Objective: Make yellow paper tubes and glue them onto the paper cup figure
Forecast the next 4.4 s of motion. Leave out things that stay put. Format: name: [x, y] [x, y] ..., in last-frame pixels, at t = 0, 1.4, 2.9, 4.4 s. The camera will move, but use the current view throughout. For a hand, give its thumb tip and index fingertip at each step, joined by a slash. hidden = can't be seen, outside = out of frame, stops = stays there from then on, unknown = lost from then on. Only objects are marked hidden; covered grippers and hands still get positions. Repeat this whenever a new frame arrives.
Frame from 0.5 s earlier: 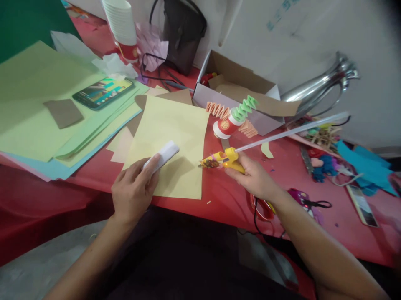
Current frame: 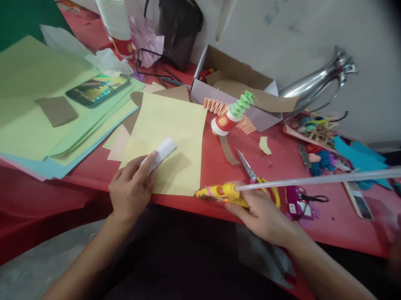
yellow hot glue gun: [224, 193] [210, 158] [191, 175] [269, 157]
rolled white paper tube: [160, 154] [158, 153] [145, 149] [179, 177]
left hand: [154, 171]/[155, 152] [152, 171]/[146, 149] [144, 168]/[130, 145] [165, 181]/[169, 172]
right hand: [227, 199]/[224, 194] [211, 168]/[209, 155] [195, 184]/[195, 174] [271, 159]/[269, 166]

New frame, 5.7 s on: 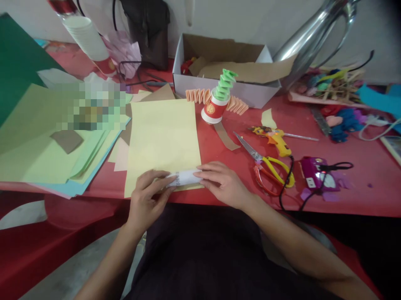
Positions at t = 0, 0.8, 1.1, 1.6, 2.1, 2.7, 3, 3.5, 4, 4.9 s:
yellow paper sheet: [164, 145] [164, 145] [164, 145] [164, 145] [164, 145] [166, 142] [166, 143] [170, 140] [170, 149] [173, 155]
left hand: [171, 187]/[176, 178] [170, 186]/[178, 177] [169, 185]/[179, 178] [169, 195]/[180, 195] [172, 189]/[179, 190] [166, 181]/[180, 173] [170, 176]/[180, 173] [174, 162]/[178, 163] [172, 160]/[174, 165] [173, 194]/[188, 185]
right hand: [202, 180]/[194, 176] [202, 180]/[193, 176] [202, 178]/[192, 175] [203, 179]/[192, 176] [197, 184]/[191, 175] [197, 176]/[191, 174] [199, 176]/[192, 173] [196, 162]/[194, 166] [205, 159]/[197, 161] [202, 194]/[193, 186]

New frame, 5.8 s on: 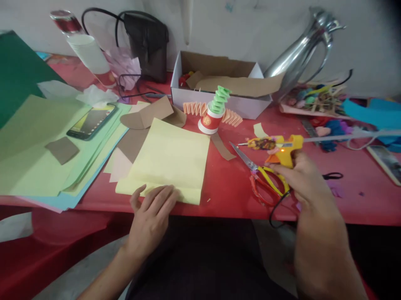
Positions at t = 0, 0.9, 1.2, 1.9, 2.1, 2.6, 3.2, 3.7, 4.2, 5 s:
yellow hot glue gun: [281, 148] [199, 174] [196, 175] [211, 170] [197, 174] [193, 172] [192, 173] [194, 175] [190, 172] [219, 176]
right hand: [270, 158]/[275, 148] [202, 183]/[197, 172] [200, 183]/[196, 176] [216, 177]/[212, 171] [203, 181]/[202, 176] [199, 178]/[201, 174] [199, 179]/[201, 175] [198, 180]/[201, 177] [197, 178]/[200, 176] [224, 183]/[222, 177]

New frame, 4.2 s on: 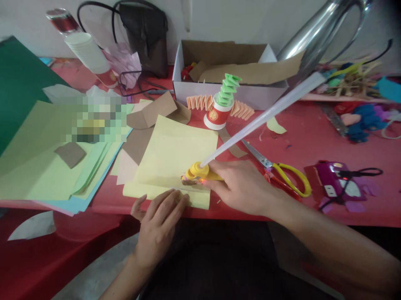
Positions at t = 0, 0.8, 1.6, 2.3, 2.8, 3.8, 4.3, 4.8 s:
yellow hot glue gun: [197, 173] [229, 177] [231, 182] [225, 175] [238, 174] [282, 139] stops
yellow paper sheet: [173, 162] [176, 162] [176, 161] [176, 160] [176, 160] [181, 163] [187, 163] [191, 161]
left hand: [172, 208]/[189, 198] [170, 208]/[188, 197] [170, 206]/[189, 197] [170, 206]/[189, 196] [170, 205]/[189, 196] [183, 207]/[197, 199] [186, 198]/[198, 193] [186, 188]/[199, 186]
right hand: [205, 180]/[208, 177] [236, 184]/[232, 178] [241, 189]/[239, 185] [235, 183]/[233, 179] [246, 181]/[243, 176] [221, 212]/[218, 191] [213, 209]/[208, 195] [215, 201]/[209, 191]

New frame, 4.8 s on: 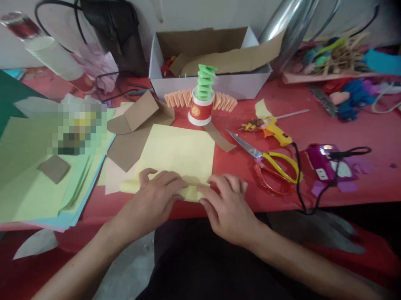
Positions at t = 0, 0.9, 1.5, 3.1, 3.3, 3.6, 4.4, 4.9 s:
yellow paper sheet: [177, 163] [175, 163] [173, 160] [179, 158] [177, 157] [178, 158] [173, 155] [160, 158]
yellow- and red-handled scissors bunch: [266, 160] [266, 160] [266, 160] hidden [276, 217] [275, 219] [260, 164] [251, 155]
left hand: [174, 191]/[188, 187] [182, 199]/[194, 194] [170, 192]/[186, 186] [165, 197]/[189, 183] [168, 198]/[187, 186] [167, 199]/[187, 183] [158, 193]/[183, 178] [157, 196]/[177, 181]
right hand: [205, 200]/[199, 191] [205, 200]/[197, 185] [237, 189]/[229, 177] unknown

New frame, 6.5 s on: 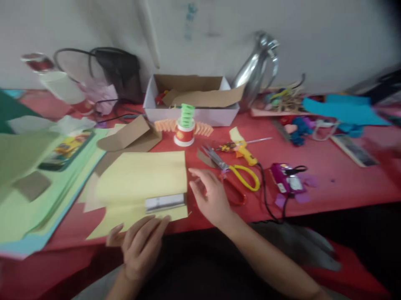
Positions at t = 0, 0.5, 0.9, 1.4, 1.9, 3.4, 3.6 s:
yellow hot glue gun: [241, 150] [241, 146] [246, 140] [265, 154] [247, 196] [211, 180] [211, 187]
rolled white paper tube: [165, 203] [165, 203] [165, 203] [176, 201] [178, 196] [183, 188] [184, 188]
yellow paper sheet: [143, 187] [150, 189] [155, 191] [164, 193] [151, 194] [156, 194] [156, 194]
right hand: [196, 181]/[190, 171] [249, 157]/[249, 148] [249, 148]/[246, 147] [253, 168]/[259, 160] [245, 214]/[249, 226] [211, 189]/[210, 179] [210, 196]/[209, 185]

